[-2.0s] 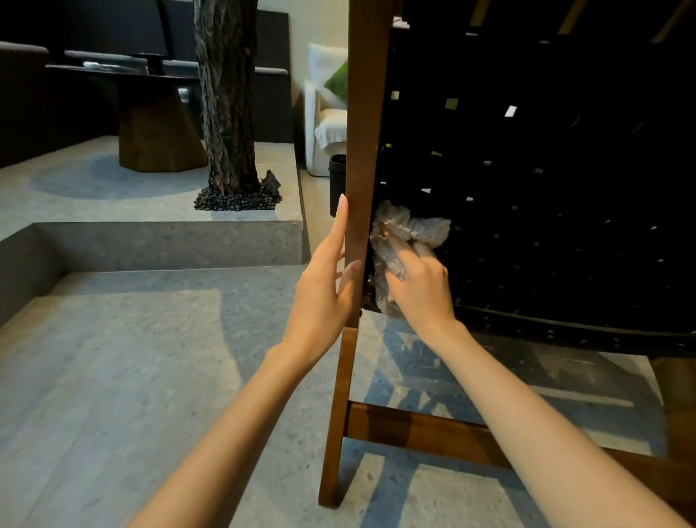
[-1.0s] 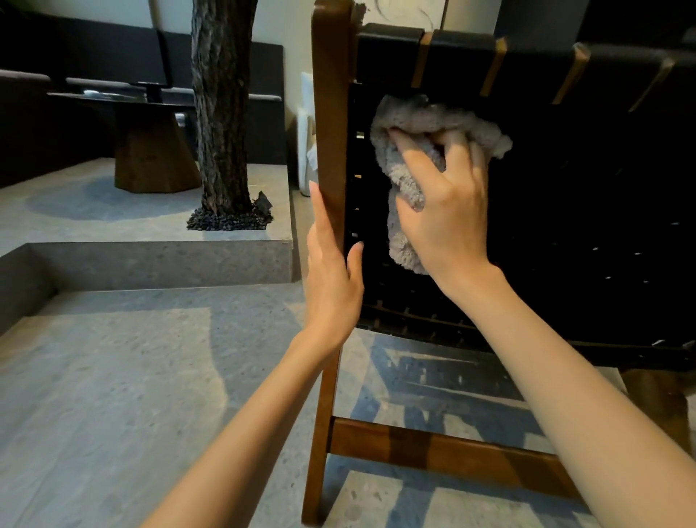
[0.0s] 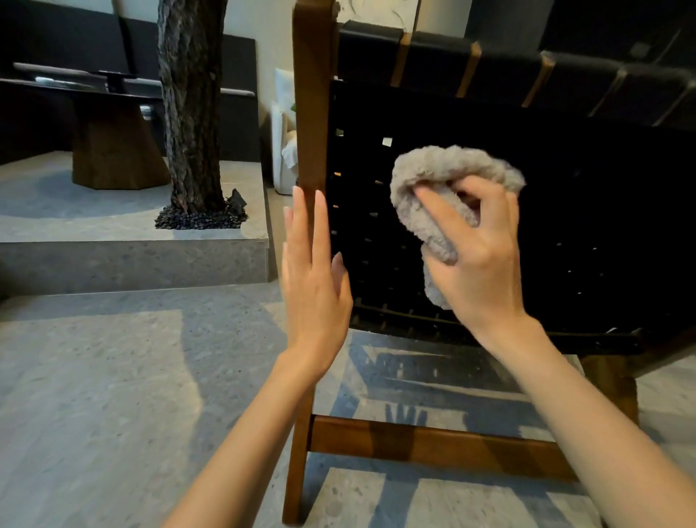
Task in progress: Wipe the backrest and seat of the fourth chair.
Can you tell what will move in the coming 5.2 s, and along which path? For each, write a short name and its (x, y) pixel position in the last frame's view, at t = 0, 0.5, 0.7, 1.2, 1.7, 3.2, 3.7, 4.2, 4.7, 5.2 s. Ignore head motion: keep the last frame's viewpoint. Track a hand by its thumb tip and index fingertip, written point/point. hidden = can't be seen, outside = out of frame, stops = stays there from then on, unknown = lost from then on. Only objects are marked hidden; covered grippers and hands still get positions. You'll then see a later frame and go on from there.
gray fluffy cleaning cloth: (444, 209) (417, 261) (413, 316) (501, 156) (464, 277) (492, 309) (614, 182) (506, 321) (393, 328) (351, 327)
left hand: (339, 252)/(315, 194) (334, 259)/(339, 191) (342, 259)/(344, 189) (397, 259)/(408, 187) (376, 275)/(404, 212) (422, 271)/(457, 215) (464, 267)/(495, 210) (418, 317)/(448, 264) (342, 322)/(318, 286) (327, 326)/(302, 285)
right hand: (437, 227)/(430, 180) (415, 275)/(394, 256) (416, 334)/(387, 309) (497, 169)/(487, 130) (451, 281)/(434, 272) (497, 325)/(474, 307) (598, 199)/(586, 180) (508, 343)/(486, 320) (392, 340)/(374, 301) (348, 325)/(335, 310)

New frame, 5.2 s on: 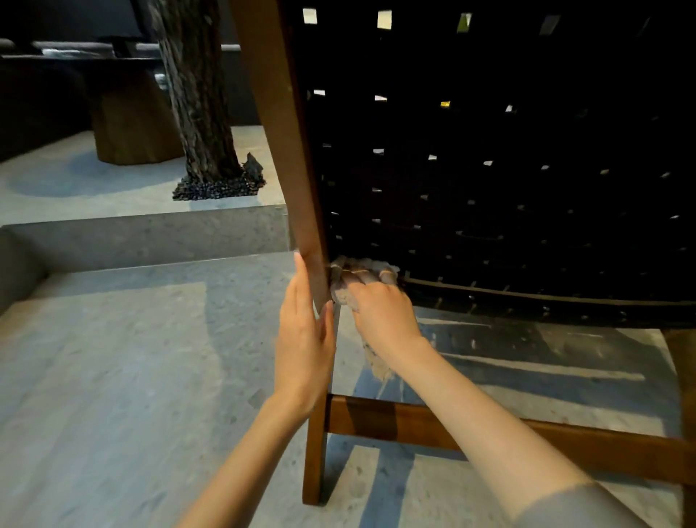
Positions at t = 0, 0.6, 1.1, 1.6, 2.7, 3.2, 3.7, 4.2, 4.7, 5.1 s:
gray fluffy cleaning cloth: (367, 299) (461, 314) outside (679, 351) (383, 339) (352, 347) (288, 73) (336, 261) (348, 320) (341, 354)
left hand: (332, 301)/(298, 252) (408, 330)/(410, 276) (532, 348)/(542, 293) (496, 351)/(512, 300) (322, 353)/(339, 300) (279, 310)/(282, 258) (262, 177)/(238, 65) (284, 250)/(284, 178) (303, 304)/(304, 247) (299, 337)/(297, 289)
right hand: (362, 298)/(348, 281) (467, 316)/(443, 276) outside (695, 347)/outside (378, 330)/(421, 297) (348, 324)/(372, 272) (273, 81)/outside (327, 270)/(330, 211) (344, 327)/(338, 285) (336, 365)/(318, 326)

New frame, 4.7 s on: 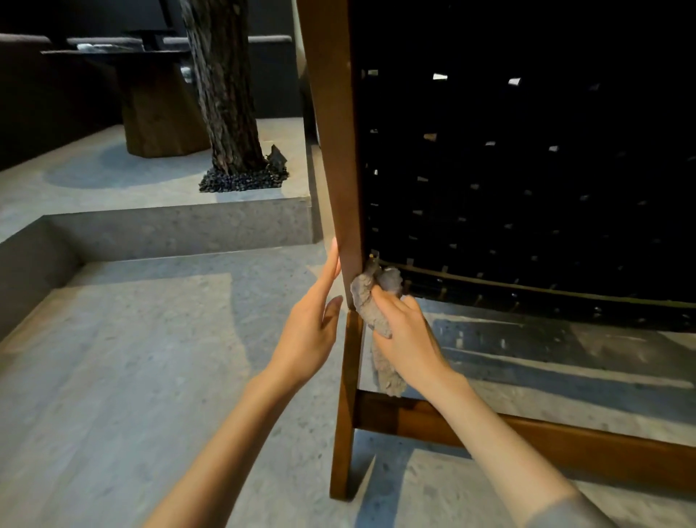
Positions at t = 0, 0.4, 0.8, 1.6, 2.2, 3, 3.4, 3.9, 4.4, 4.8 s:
gray fluffy cleaning cloth: (380, 316) (371, 350) (369, 366) (364, 342) (353, 372) (347, 493) (370, 411) (365, 441) (379, 427) (428, 420)
left hand: (337, 298)/(342, 239) (331, 331)/(331, 282) (351, 372)/(354, 359) (346, 312)/(332, 306) (357, 355)/(341, 341) (339, 480)/(328, 472) (365, 447)/(352, 427) (323, 425)/(322, 406) (355, 434)/(369, 386) (419, 430)/(419, 379)
right hand: (376, 322)/(370, 279) (366, 361)/(348, 321) (374, 398)/(378, 364) (399, 320)/(399, 334) (371, 353)/(367, 345) (368, 469)/(365, 466) (377, 381)/(376, 339) (346, 439)/(369, 381) (384, 424)/(375, 384) (422, 440)/(431, 403)

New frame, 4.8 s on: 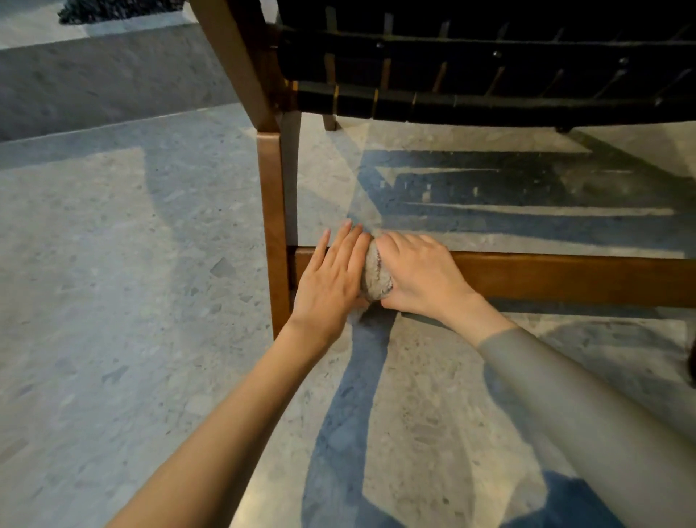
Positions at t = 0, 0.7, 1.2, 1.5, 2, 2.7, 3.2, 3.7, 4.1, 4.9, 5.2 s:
gray fluffy cleaning cloth: (381, 270) (621, 284) (538, 280) (543, 300) (549, 274) (393, 274) (372, 272) (456, 276) (620, 283) (452, 277) (379, 276)
left hand: (370, 281)/(366, 221) (613, 297)/(616, 221) (513, 264)/(501, 235) (516, 278)/(491, 265) (494, 284)/(499, 278) (396, 296)/(369, 239) (339, 292)/(340, 250) (439, 288)/(433, 249) (605, 286)/(614, 250) (431, 304)/(423, 250) (356, 305)/(346, 250)
right hand: (374, 292)/(384, 252) (612, 299)/(648, 267) (541, 302)/(549, 254) (535, 312)/(528, 240) (550, 252)/(548, 249) (406, 291)/(417, 238) (401, 298)/(395, 241) (494, 299)/(503, 259) (651, 266)/(679, 269) (495, 298)/(489, 248) (410, 306)/(411, 241)

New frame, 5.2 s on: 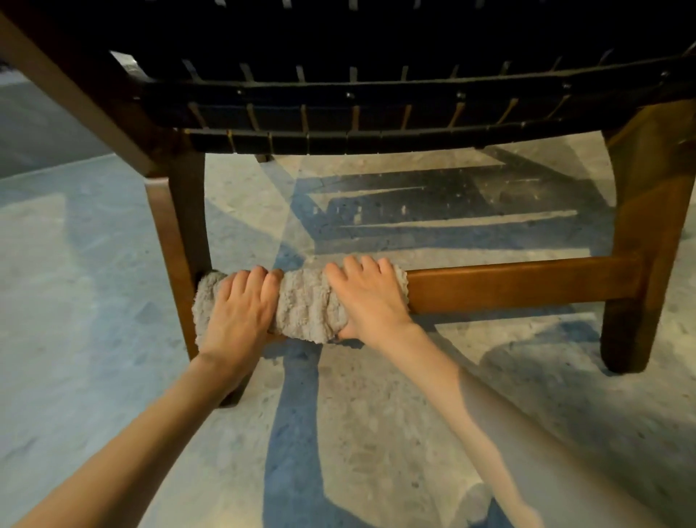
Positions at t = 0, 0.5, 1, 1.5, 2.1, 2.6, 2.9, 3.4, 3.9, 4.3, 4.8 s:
gray fluffy cleaning cloth: (301, 305) (421, 298) (407, 281) (291, 221) (293, 205) (274, 242) (226, 178) (222, 156) (260, 159) (371, 156) (517, 146)
left hand: (282, 337)/(266, 283) (423, 333)/(401, 255) (379, 279)/(376, 274) (183, 229)/(160, 202) (259, 230)/(256, 199) (198, 223)/(234, 225) (184, 224)/(110, 176) (175, 225)/(170, 184) (245, 229)/(231, 176) (326, 215)/(348, 159) (403, 190)/(409, 129)
right hand: (335, 331)/(329, 267) (436, 296)/(439, 258) (423, 247)/(440, 237) (312, 201)/(320, 170) (321, 203)/(310, 164) (272, 268)/(278, 196) (242, 215)/(239, 158) (246, 175)/(227, 148) (290, 168)/(257, 130) (393, 169)/(380, 148) (536, 168)/(529, 154)

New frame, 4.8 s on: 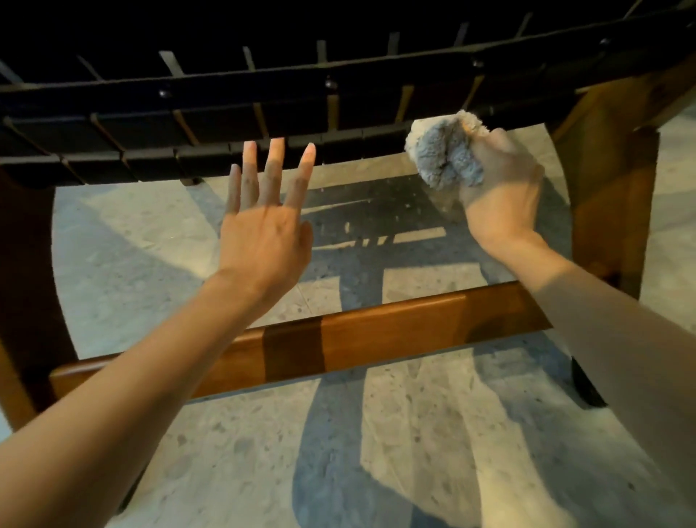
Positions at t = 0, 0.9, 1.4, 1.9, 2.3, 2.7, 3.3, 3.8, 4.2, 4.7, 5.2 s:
gray fluffy cleaning cloth: (446, 149) (427, 165) (279, 177) (482, 147) (548, 158) (538, 229) (553, 225) (559, 151) (557, 194) (562, 200) (490, 239)
left hand: (311, 213)/(302, 137) (287, 217)/(264, 139) (239, 229)/(216, 147) (349, 212)/(354, 130) (410, 240)/(408, 179) (417, 311)/(422, 258) (415, 311)/(424, 270) (412, 312)/(419, 273) (409, 312)/(418, 277) (411, 314)/(418, 275) (362, 316)/(373, 270)
right hand: (471, 174)/(462, 156) (415, 185)/(440, 146) (296, 205)/(281, 139) (501, 177)/(506, 116) (592, 186)/(585, 122) (568, 240)/(529, 214) (557, 254)/(536, 219) (561, 195)/(550, 130) (573, 215)/(539, 186) (585, 225)/(549, 194) (507, 261)/(474, 214)

